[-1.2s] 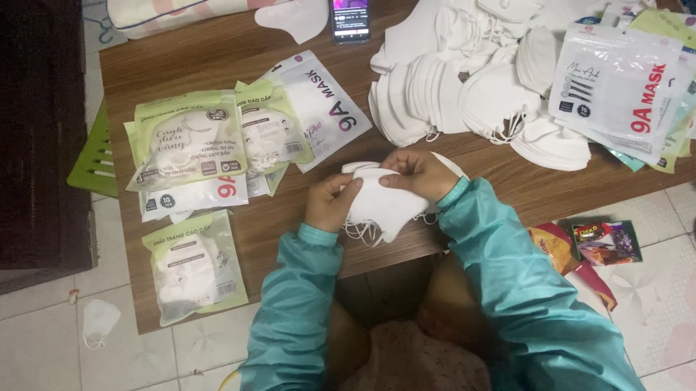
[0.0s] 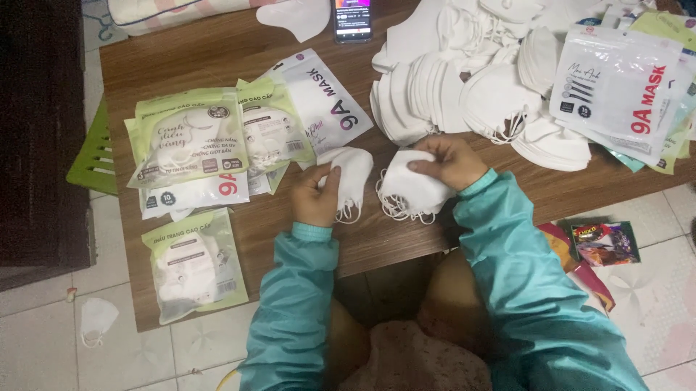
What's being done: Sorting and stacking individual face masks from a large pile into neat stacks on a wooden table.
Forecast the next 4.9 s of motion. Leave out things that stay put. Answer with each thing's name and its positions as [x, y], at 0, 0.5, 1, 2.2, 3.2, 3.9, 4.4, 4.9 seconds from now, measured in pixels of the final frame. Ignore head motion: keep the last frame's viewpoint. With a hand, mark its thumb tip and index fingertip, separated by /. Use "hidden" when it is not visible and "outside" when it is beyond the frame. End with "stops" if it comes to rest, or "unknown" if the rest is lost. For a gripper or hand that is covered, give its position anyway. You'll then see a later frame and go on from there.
white face mask: [414, 181] [387, 200] [383, 202] hidden hidden hidden hidden hidden
white face mask: hidden hidden hidden [417, 182] [389, 199] [384, 203] [366, 180] hidden
left hand: [335, 170]/[336, 167] [356, 180]/[358, 178] [361, 184]/[363, 180] [342, 171]/[339, 167] [352, 178]/[352, 174] [360, 182]/[362, 179] [341, 170]/[341, 166] [342, 170]/[340, 164]
right hand: [410, 169]/[410, 159] [381, 184]/[381, 174] [377, 186]/[377, 176] [432, 164]/[430, 149] [386, 175]/[383, 165] [378, 176]/[376, 169] [421, 166]/[422, 153] [423, 163]/[424, 155]

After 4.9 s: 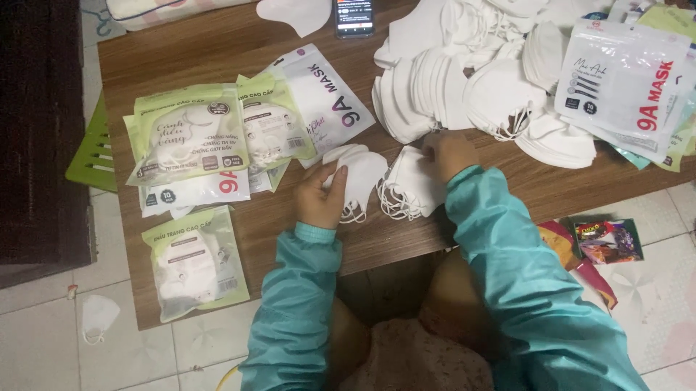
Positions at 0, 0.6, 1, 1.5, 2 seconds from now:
white face mask: [416, 179] [390, 199] [385, 201] [378, 194] [363, 174]
left hand: [343, 169]/[341, 163] [354, 176]/[354, 170] [359, 179]/[363, 173] [356, 179]/[356, 172] [342, 171]/[340, 163]
right hand: [425, 162]/[425, 153] [387, 180]/[385, 171] [379, 179]/[379, 170] [381, 174]/[381, 166] [414, 173]/[420, 150]

